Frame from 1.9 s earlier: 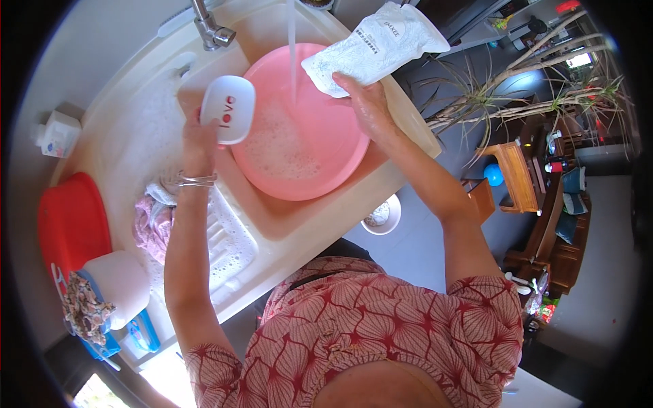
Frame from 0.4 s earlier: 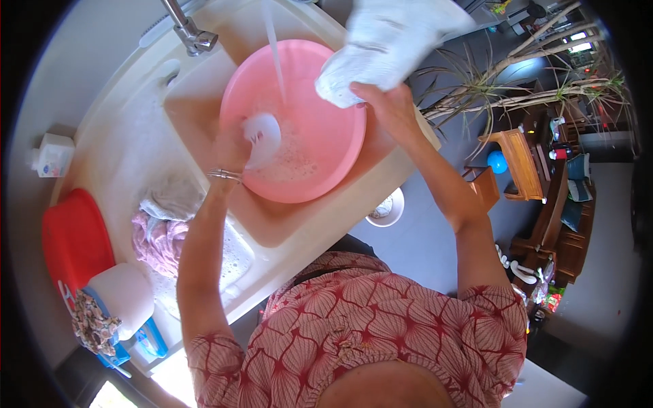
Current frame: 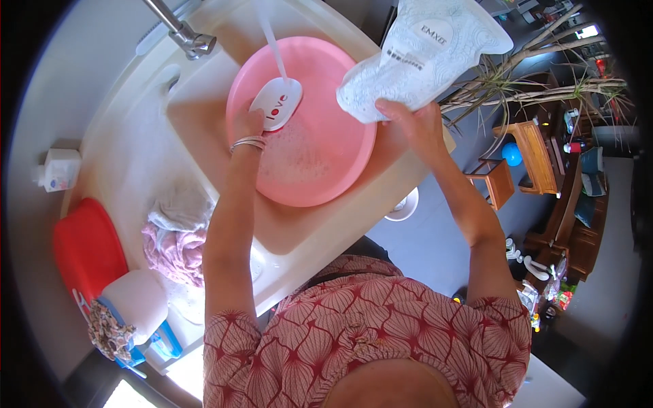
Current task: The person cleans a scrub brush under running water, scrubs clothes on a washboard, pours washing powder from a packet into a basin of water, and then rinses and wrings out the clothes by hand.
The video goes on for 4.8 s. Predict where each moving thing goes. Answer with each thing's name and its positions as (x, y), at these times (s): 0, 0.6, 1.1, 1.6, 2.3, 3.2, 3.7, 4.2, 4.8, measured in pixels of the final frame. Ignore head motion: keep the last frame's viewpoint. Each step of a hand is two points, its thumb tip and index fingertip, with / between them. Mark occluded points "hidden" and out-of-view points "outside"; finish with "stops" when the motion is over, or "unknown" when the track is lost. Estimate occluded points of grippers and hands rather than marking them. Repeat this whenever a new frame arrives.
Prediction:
white and red soap box marked "love": (276, 104) (312, 85) (290, 159) (279, 185) (289, 209) (303, 202) (307, 200) (282, 195) (238, 185)
white washing powder packet: (420, 56) (432, 58) (404, 48) (300, 10) (218, 90) (51, 120) (47, 148) stops
left hand: (259, 110)/(257, 99) (294, 87)/(302, 73) (279, 156)/(286, 136) (262, 178)/(256, 163) (286, 184)/(281, 171) (307, 191)/(300, 170) (304, 191)/(301, 173) (300, 186)/(304, 157) (244, 176)/(216, 151)
right hand: (382, 101)/(386, 88) (391, 114)/(392, 93) (354, 77)/(356, 57) (294, 50)/(299, 39) (294, 101)/(297, 90) (123, 72)/(135, 51) (135, 67)/(143, 35) (279, 106)/(281, 102) (296, 129)/(280, 113)

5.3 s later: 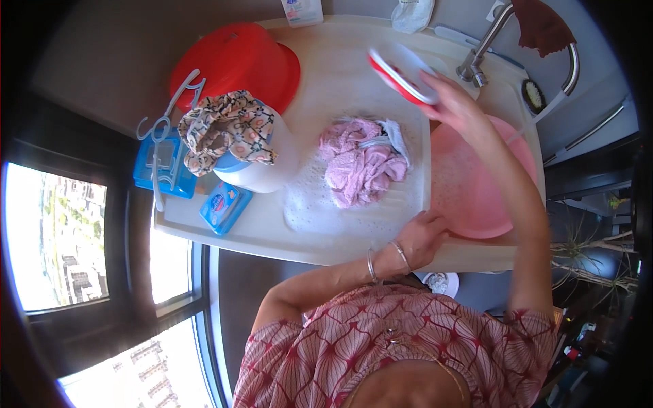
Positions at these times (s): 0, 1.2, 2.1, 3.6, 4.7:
white and red soap box marked "love": (403, 74) (239, 45) stops
bundle of pink and pale grey clothes: (363, 160) (376, 168) (368, 175) (367, 183) (378, 171)
left hand: (444, 236)/(449, 226) (375, 174)/(371, 158) (364, 147)/(361, 135) (381, 204)/(375, 186) (372, 139)/(363, 132)
right hand: (422, 70)/(414, 76) (383, 181)/(380, 162) (367, 143)/(366, 133) (380, 191)/(382, 182) (383, 129)/(381, 127)

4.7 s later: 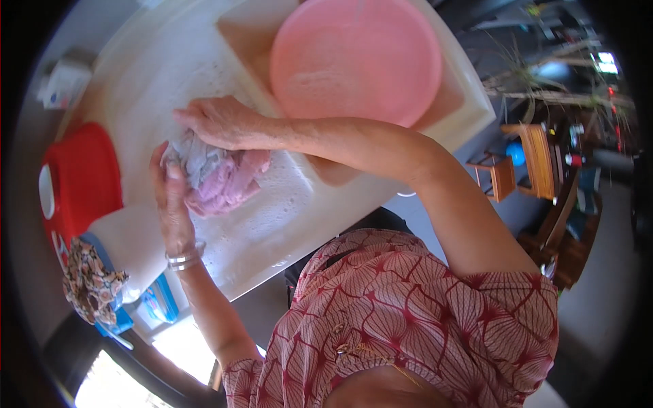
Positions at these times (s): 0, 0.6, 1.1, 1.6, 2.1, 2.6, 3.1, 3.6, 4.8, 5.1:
bundle of pink and pale grey clothes: (216, 171) (331, 83) (314, 99) (327, 102) (306, 88) (319, 80) (307, 91) (322, 86) (333, 67) (293, 49)
left hand: (174, 162)/(176, 147) (297, 74)/(312, 69) (300, 107)/(305, 111) (278, 107)/(273, 102) (324, 118)/(314, 110) (273, 81)/(286, 73) (330, 113)/(329, 114) (297, 106)/(320, 107) (292, 69)/(309, 53) (259, 67)/(248, 46)
right hand: (185, 130)/(188, 124) (303, 29)/(306, 39) (293, 79)/(285, 67) (278, 115)/(277, 105) (316, 101)/(298, 100) (290, 70)/(291, 69) (318, 87)/(293, 61) (310, 85)/(303, 72) (341, 58)/(314, 51) outside/(275, 5)

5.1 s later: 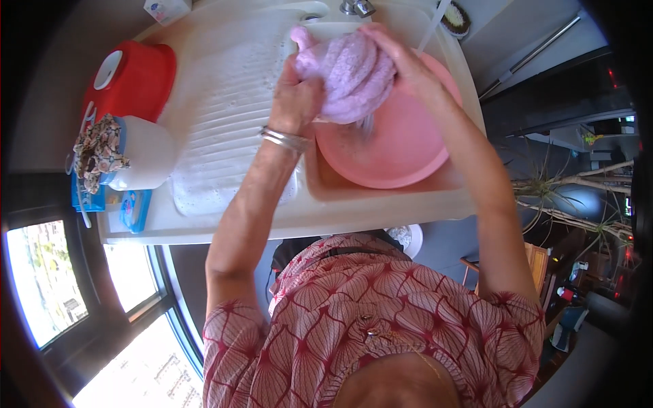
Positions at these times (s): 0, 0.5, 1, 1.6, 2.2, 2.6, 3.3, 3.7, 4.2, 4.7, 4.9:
bundle of pink and pale grey clothes: (347, 78) (250, 132) (260, 128) (259, 133) (244, 126) (245, 135) (236, 140) (232, 154) (228, 151) (230, 137) (228, 152)
left hand: (316, 79)/(317, 59) (210, 132)/(219, 105) (222, 131)/(217, 109) (241, 113)/(249, 104) (242, 131)/(245, 128) (240, 114)/(241, 118) (210, 89)/(228, 87) (235, 154)/(226, 141) (225, 94)/(221, 79) (237, 121)/(222, 97) (234, 141)/(222, 121)
right hand: (366, 32)/(351, 38) (282, 76)/(284, 68) (323, 87)/(312, 92) (265, 125)/(254, 113) (248, 137)/(248, 123) (248, 121)/(242, 107) (239, 136)/(234, 115) (229, 159)/(226, 142) (210, 142)/(210, 126) (218, 120)/(224, 104) (224, 146)/(229, 139)

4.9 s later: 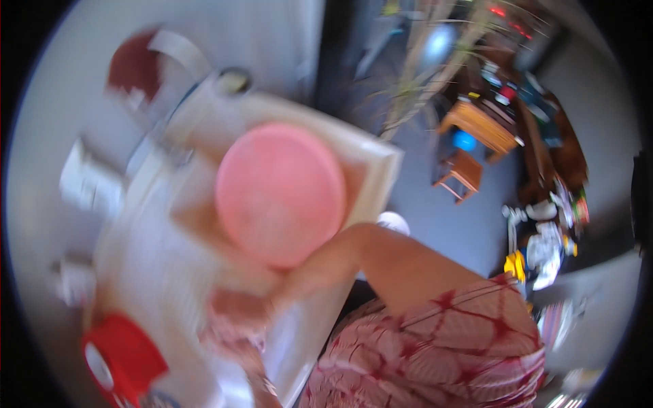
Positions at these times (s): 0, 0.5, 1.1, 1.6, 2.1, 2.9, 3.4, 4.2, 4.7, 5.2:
bundle of pink and pale grey clothes: (233, 331) (232, 316) (241, 322) (219, 317) (245, 325) (233, 327) (220, 316) (279, 226) (270, 201) (266, 207)
left hand: (227, 322)/(205, 319) (241, 321)/(223, 317) (246, 322)/(227, 321) (191, 336)/(195, 316) (272, 331)/(257, 333) (244, 332)/(233, 323) (180, 313)/(194, 303) (292, 231)/(283, 234) (287, 224)/(277, 225) (240, 215)/(241, 211)
right hand: (226, 331)/(224, 324) (242, 325)/(224, 316) (242, 324)/(227, 316) (223, 313)/(206, 304) (262, 328)/(256, 324) (232, 326)/(228, 319) (192, 284)/(197, 290) (263, 221)/(256, 214) (237, 177)/(244, 186) (257, 162)/(252, 158)

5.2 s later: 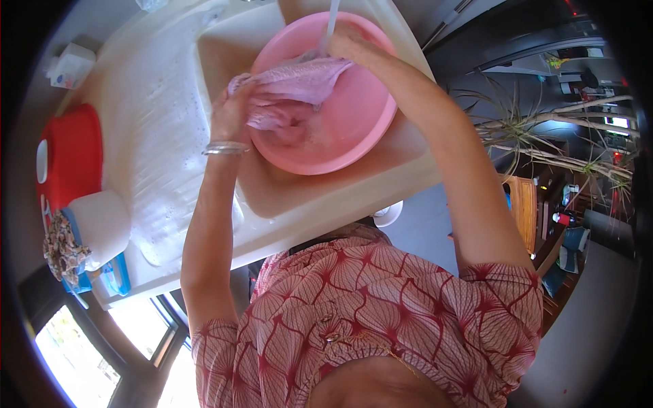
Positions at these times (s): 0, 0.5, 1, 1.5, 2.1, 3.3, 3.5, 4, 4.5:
bundle of pink and pale grey clothes: (289, 97) (297, 91) (274, 113) (276, 109) (268, 110) (171, 178) (171, 176) (160, 177) (192, 199)
left hand: (255, 88)/(260, 83) (306, 142)/(302, 127) (249, 86)/(274, 81) (265, 131)/(271, 124) (218, 112)/(251, 89) (179, 184)/(168, 171) (175, 174)/(168, 166) (129, 153)/(128, 148) (186, 192)/(179, 181)
right hand: (317, 47)/(315, 40) (287, 112)/(274, 93) (255, 93)/(249, 86) (271, 100)/(269, 84) (258, 83)/(246, 86) (180, 169)/(173, 165) (179, 159)/(175, 154) (164, 161)/(158, 154) (182, 180)/(173, 171)

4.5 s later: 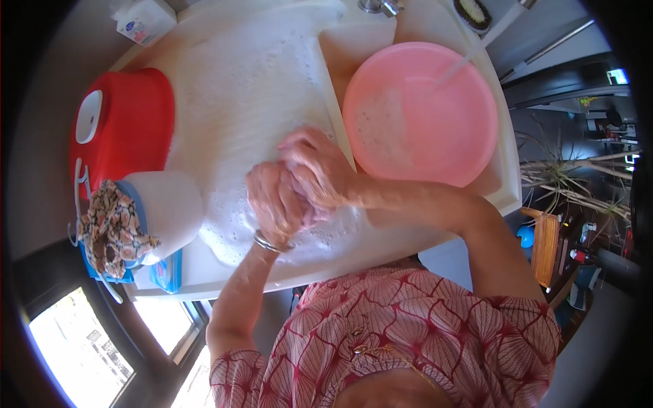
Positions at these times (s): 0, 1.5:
bundle of pink and pale grey clothes: (304, 189) (290, 190)
left hand: (302, 180)/(294, 167) (283, 187)/(267, 167)
right hand: (293, 167)/(286, 155) (306, 198)/(294, 168)

